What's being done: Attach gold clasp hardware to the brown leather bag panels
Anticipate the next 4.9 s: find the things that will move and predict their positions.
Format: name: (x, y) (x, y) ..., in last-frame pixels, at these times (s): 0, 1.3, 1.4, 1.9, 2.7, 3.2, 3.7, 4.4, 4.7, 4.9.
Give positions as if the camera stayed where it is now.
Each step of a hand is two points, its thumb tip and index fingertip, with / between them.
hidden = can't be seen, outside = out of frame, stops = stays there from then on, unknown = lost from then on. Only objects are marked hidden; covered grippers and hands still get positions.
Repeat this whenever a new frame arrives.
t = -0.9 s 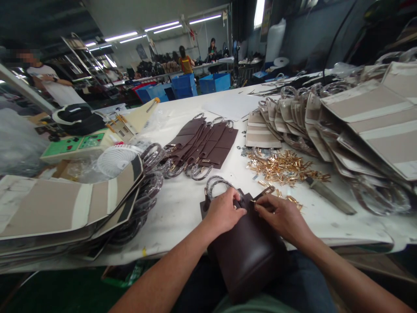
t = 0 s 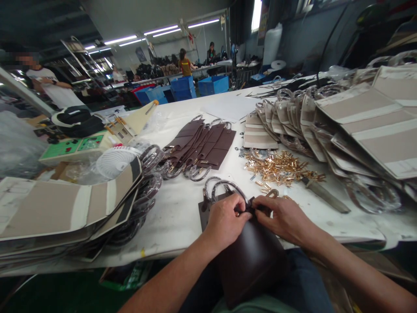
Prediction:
brown leather bag panel with handles: (248, 249) (248, 260) (250, 262) (254, 263) (254, 264) (254, 262) (256, 263) (255, 266) (256, 266) (259, 263)
left hand: (248, 216)/(242, 213) (245, 223)/(245, 227) (248, 224)/(242, 227) (250, 225)/(240, 226) (251, 226)/(237, 227) (250, 224)/(240, 226) (252, 223)/(239, 220) (252, 224)/(239, 222) (257, 224)/(241, 222) (257, 222)/(238, 219)
right hand: (260, 212)/(253, 211) (258, 222)/(252, 223) (260, 224)/(254, 225) (262, 226)/(257, 229) (260, 227)/(257, 231) (261, 224)/(258, 221) (266, 228)/(259, 226) (264, 225)/(261, 223) (266, 228)/(262, 227) (268, 226)/(264, 226)

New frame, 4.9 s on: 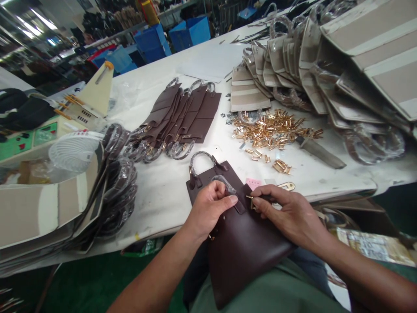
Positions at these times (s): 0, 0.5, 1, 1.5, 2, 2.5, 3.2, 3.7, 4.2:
brown leather bag panel with handles: (244, 240) (246, 238) (244, 240) (242, 242) (243, 245) (244, 237) (225, 230) (212, 235) (213, 234)
gold clasp piece: (251, 201) (253, 201) (251, 202) (250, 210) hidden hidden (215, 222) (205, 205) hidden
left hand: (241, 198)/(221, 197) (239, 199)/(220, 196) (241, 200)/(221, 199) (240, 202)/(224, 203) (240, 204)/(228, 208) (238, 198)/(231, 203) (210, 226)/(207, 217) (195, 196)/(186, 186) (190, 190)/(187, 192)
right hand: (254, 200)/(250, 199) (255, 199)/(252, 201) (253, 201)/(248, 205) (253, 206)/(248, 211) (250, 206)/(246, 210) (244, 198)/(242, 198) (250, 161)/(253, 164) (191, 181)/(194, 184) (190, 189)/(195, 182)

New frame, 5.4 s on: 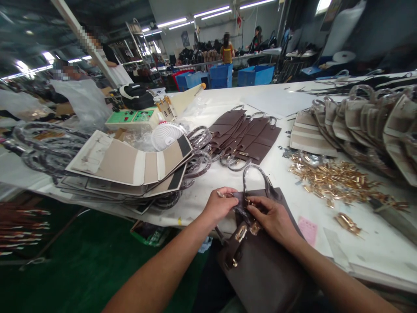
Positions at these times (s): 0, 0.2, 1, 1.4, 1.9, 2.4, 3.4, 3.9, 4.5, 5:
brown leather bag panel with handles: (261, 258) (264, 260) (273, 265) (272, 265) (265, 248) (266, 241) (267, 247) (264, 249) (263, 244) (266, 249)
gold clasp piece: (248, 201) (248, 203) (256, 208) hidden hidden hidden hidden hidden hidden hidden
gold clasp piece: hidden hidden hidden hidden hidden hidden (279, 194) (272, 200) (280, 189) (286, 195)
left hand: (239, 201)/(240, 194) (239, 203)/(240, 194) (250, 204)/(251, 198) (251, 203)/(254, 200) (241, 197)/(243, 197) (247, 194)/(260, 180) (265, 190)/(271, 185) (271, 193)/(278, 190) (272, 198)/(266, 190) (276, 203)/(270, 192)
right hand: (250, 206)/(247, 200) (251, 207)/(247, 201) (255, 210)/(253, 206) (254, 209)/(252, 205) (268, 196)/(267, 194) (319, 191)/(316, 189) (281, 194)/(278, 198) (275, 203)/(272, 204) (283, 191)/(280, 193) (288, 198)/(286, 200)

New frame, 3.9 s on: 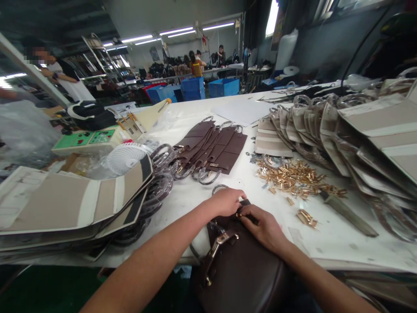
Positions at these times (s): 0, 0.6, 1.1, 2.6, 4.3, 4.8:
brown leather bag panel with handles: (244, 265) (243, 260) (245, 265) (252, 274) (251, 233) (251, 233)
gold clasp piece: (237, 237) (234, 233) (238, 240) (245, 244) hidden (260, 211)
gold clasp piece: (240, 214) (247, 200) (251, 207) hidden hidden hidden
left hand: (240, 205)/(246, 201) (241, 210)/(235, 203) (244, 216)/(238, 205) (247, 211)/(249, 215) unknown
right hand: (242, 217)/(240, 218) (249, 202)/(247, 204) (253, 210)/(253, 211) (259, 215)/(253, 217) (258, 168)/(255, 171) (283, 174)/(277, 180)

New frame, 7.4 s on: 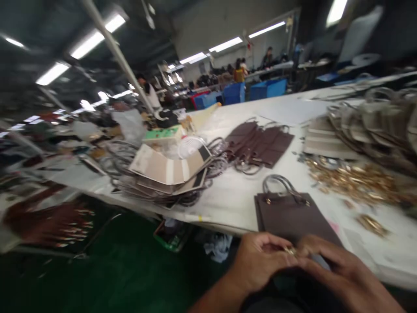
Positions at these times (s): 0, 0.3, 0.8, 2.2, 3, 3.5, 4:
brown leather bag panel with handles: (293, 223) (293, 223) (293, 223) (296, 234) (304, 236) (303, 235) (307, 239)
gold clasp piece: (290, 251) (298, 251) (306, 249) (295, 184) (307, 189) (299, 192) (299, 196)
left hand: (301, 262)/(291, 250) (305, 258)/(298, 248) (310, 254)/(312, 245) (280, 197)/(276, 190) unknown
right hand: (301, 262)/(304, 271) (305, 256)/(305, 263) (310, 242)/(310, 257) (298, 184)/(296, 184) (309, 190)/(299, 188) (302, 193)/(294, 190) (303, 196)/(293, 193)

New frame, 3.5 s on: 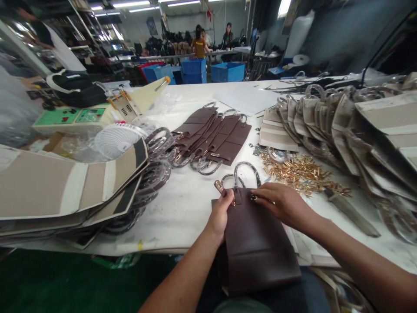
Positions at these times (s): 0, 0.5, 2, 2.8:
left hand: (234, 190)/(242, 191) (235, 192)/(242, 193) (234, 194)/(243, 199) (234, 195)/(244, 201)
right hand: (257, 200)/(249, 195) (258, 202)/(249, 198) (257, 204)/(255, 205) (255, 205)/(250, 205)

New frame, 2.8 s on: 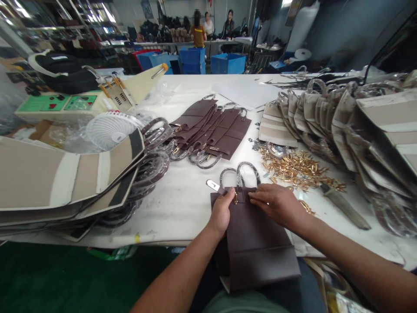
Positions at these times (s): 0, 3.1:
right hand: (254, 199)/(249, 199) (264, 161)/(264, 163)

